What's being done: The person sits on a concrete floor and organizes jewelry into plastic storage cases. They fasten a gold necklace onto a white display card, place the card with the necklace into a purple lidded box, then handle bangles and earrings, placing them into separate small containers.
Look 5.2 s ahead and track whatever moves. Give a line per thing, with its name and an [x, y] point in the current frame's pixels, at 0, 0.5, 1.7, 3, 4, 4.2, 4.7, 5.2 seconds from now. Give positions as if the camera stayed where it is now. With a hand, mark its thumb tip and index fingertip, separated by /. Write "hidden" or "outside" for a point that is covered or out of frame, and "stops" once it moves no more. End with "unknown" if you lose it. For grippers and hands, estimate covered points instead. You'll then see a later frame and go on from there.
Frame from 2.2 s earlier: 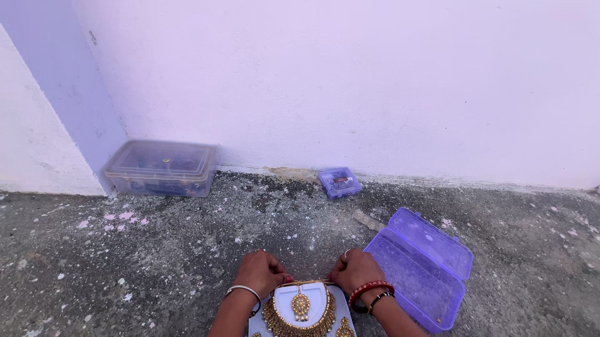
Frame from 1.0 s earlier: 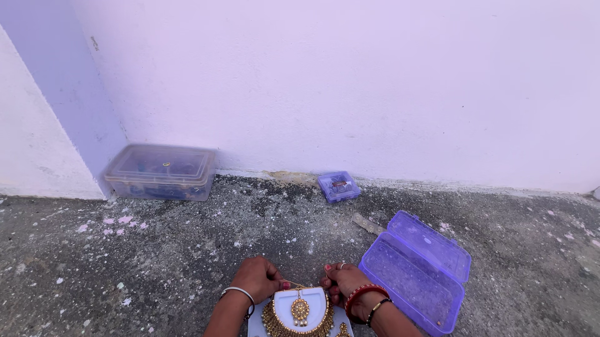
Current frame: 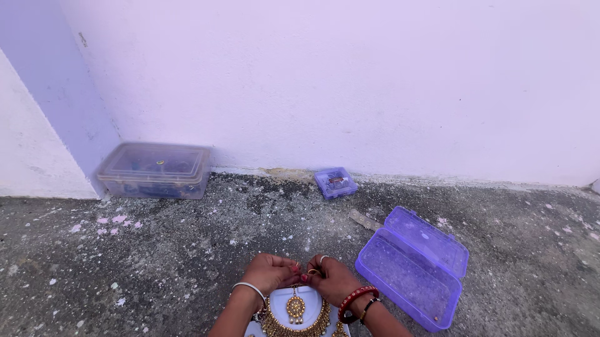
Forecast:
left hand: [295, 270]/[300, 266] [304, 281]/[300, 274] [305, 273]/[300, 276] [305, 273]/[300, 279] [302, 272]/[300, 279] [302, 272]/[301, 277] [276, 281]/[269, 285] [263, 272]/[256, 274]
right hand: [303, 279]/[310, 277] [308, 267]/[308, 264] [309, 279]/[303, 269] [307, 280]/[303, 269] [306, 274]/[309, 268] [315, 276]/[317, 272] [336, 289]/[340, 284] [342, 278]/[337, 274]

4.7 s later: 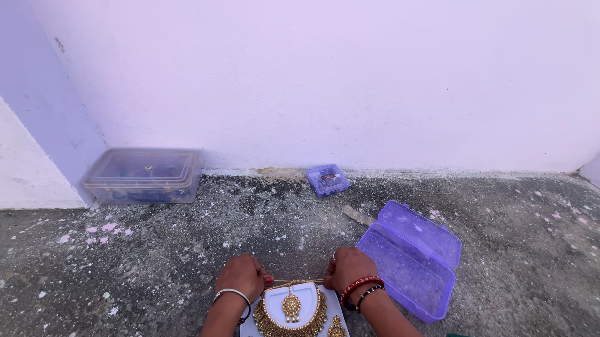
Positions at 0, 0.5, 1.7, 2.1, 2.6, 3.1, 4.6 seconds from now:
white display card: [292, 315] [292, 315] [293, 309] [293, 297] [293, 297] [290, 295] [284, 291]
gold necklace: [292, 330] [289, 332] [292, 315] [292, 305] [293, 305] [290, 306] [283, 304]
gold earring: hidden outside [249, 330] [250, 331] [235, 331] [230, 336] [230, 336]
left hand: [271, 279]/[263, 283] [256, 271]/[250, 273] [272, 284]/[245, 287] [270, 271]/[248, 269] [266, 269]/[261, 274] [269, 274]/[259, 270] [263, 264]/[251, 260]
right hand: [330, 283]/[333, 278] [335, 273]/[330, 269] [324, 273]/[336, 278] [332, 268]/[334, 263] [330, 258]/[330, 255] [315, 257]/[332, 255] [325, 280]/[328, 249]

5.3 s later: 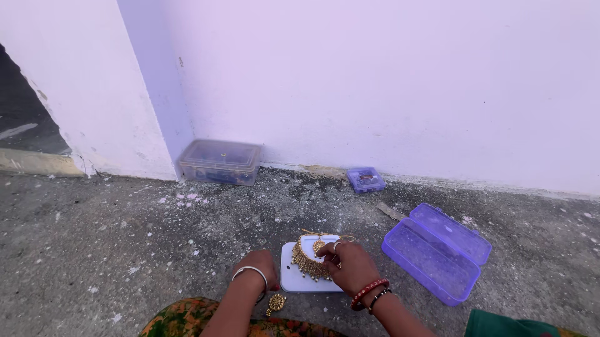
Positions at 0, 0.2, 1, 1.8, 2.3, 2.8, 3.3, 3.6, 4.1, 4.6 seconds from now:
white display card: [312, 267] [312, 267] [312, 267] [312, 267] [320, 268] [325, 265] [335, 264] [332, 255] [335, 254] [340, 256]
gold necklace: [311, 267] [311, 267] [311, 267] [311, 267] [311, 267] [324, 262] [337, 266] [335, 259] [336, 247] [340, 249]
gold earring: [276, 303] [276, 300] [313, 248] [322, 248] [330, 258] [338, 270] [356, 269] [348, 267] [325, 270] [323, 270]
left hand: [274, 288]/[269, 279] [276, 300]/[269, 282] [309, 246]/[309, 238] [309, 250]/[305, 243] [285, 247]/[283, 252] [298, 249]/[297, 249] [309, 246]/[315, 243] [309, 242]/[316, 240] [318, 247]/[319, 248] [321, 248]/[324, 252]
right hand: [326, 264]/[320, 256] [311, 283]/[305, 277] [315, 259]/[316, 253] [329, 240]/[323, 237] [330, 256]/[325, 251] [335, 260]/[328, 252] [353, 255]/[347, 248] [345, 255]/[342, 245] [331, 270]/[326, 262] [327, 269]/[329, 262]

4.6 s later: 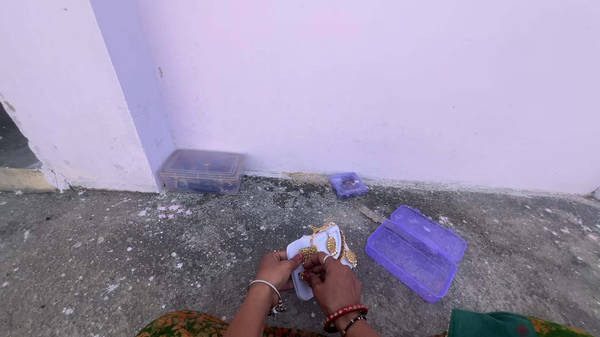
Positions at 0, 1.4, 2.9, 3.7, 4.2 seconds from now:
gold earring: [303, 276] [304, 275] [312, 283] [305, 283] [312, 286]
left hand: [302, 255]/[305, 258] [300, 267]/[302, 263] [299, 271]/[303, 272] [292, 277]/[295, 277] [295, 277]/[299, 271]
right hand: [306, 276]/[308, 268] [304, 279]/[303, 271] [305, 283]/[307, 279] [305, 282]/[306, 279] [302, 288]/[311, 274]

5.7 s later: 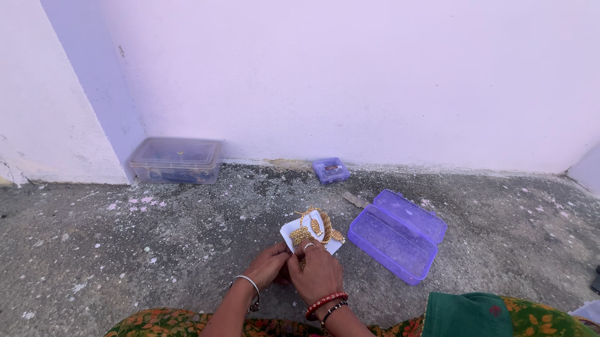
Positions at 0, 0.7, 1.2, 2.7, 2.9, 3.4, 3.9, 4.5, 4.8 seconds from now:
white display card: [311, 241] [310, 239] [309, 241] [305, 244] [305, 243] [309, 240] [305, 243] [302, 250] [304, 256]
gold necklace: [308, 236] [308, 236] [308, 240] [309, 245] [310, 244] [329, 244] [322, 242] [309, 254] [306, 253]
gold earring: [302, 263] [304, 262] hidden [292, 273] [291, 273] [287, 277] stops
left hand: [289, 253]/[298, 252] [290, 255]/[290, 255] [291, 256]/[291, 259] [284, 257]/[291, 259] [284, 257]/[292, 257] [288, 256]/[293, 257] [287, 263]/[287, 259] [285, 266]/[278, 248] [288, 269]/[286, 250]
right hand: [295, 258]/[301, 260] [295, 255]/[301, 257] [295, 258]/[298, 259] [292, 263]/[292, 257] [293, 265]/[294, 260] [294, 263]/[295, 262] [300, 267]/[296, 264] [321, 258]/[330, 219] [315, 244]/[320, 218]

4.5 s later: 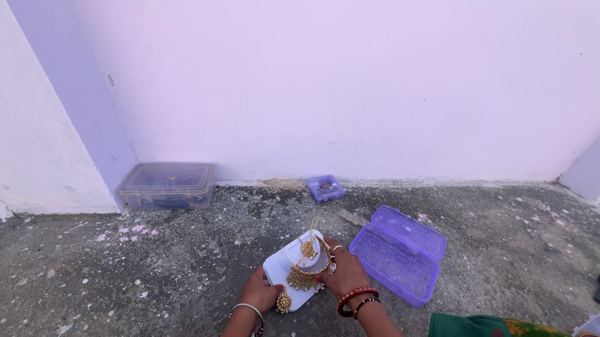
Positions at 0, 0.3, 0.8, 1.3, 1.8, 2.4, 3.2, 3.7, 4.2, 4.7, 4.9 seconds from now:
white display card: [299, 271] [301, 277] [307, 283] [309, 282] [311, 280] [309, 276] [340, 227] [361, 209] [396, 240] [409, 255] [403, 261]
gold necklace: [306, 276] [303, 275] [307, 279] [305, 277] [307, 282] [306, 279] [337, 227] [364, 219] [395, 247] [408, 263] [403, 268]
gold earring: [283, 301] [285, 304] [284, 309] [278, 306] [280, 308] [278, 306] [291, 248] [313, 223] [350, 243] [367, 260] [365, 263]
left hand: [282, 288]/[275, 269] [286, 290]/[283, 271] [287, 292]/[286, 270] [282, 290]/[282, 268] [283, 294]/[282, 274] [280, 291]/[279, 275] [297, 231]/[274, 189] [318, 211]/[331, 210] [356, 231]/[370, 226] [371, 250]/[373, 224] [369, 252]/[366, 225]
right hand: [317, 279]/[325, 238] [311, 265]/[315, 238] [309, 259]/[298, 250] [293, 247]/[295, 243] [333, 221]/[338, 224] [328, 226]/[339, 245] [383, 216]/[381, 193] [403, 213]/[397, 207] [428, 251]/[431, 246] [448, 264]/[461, 241] [443, 269]/[446, 245]

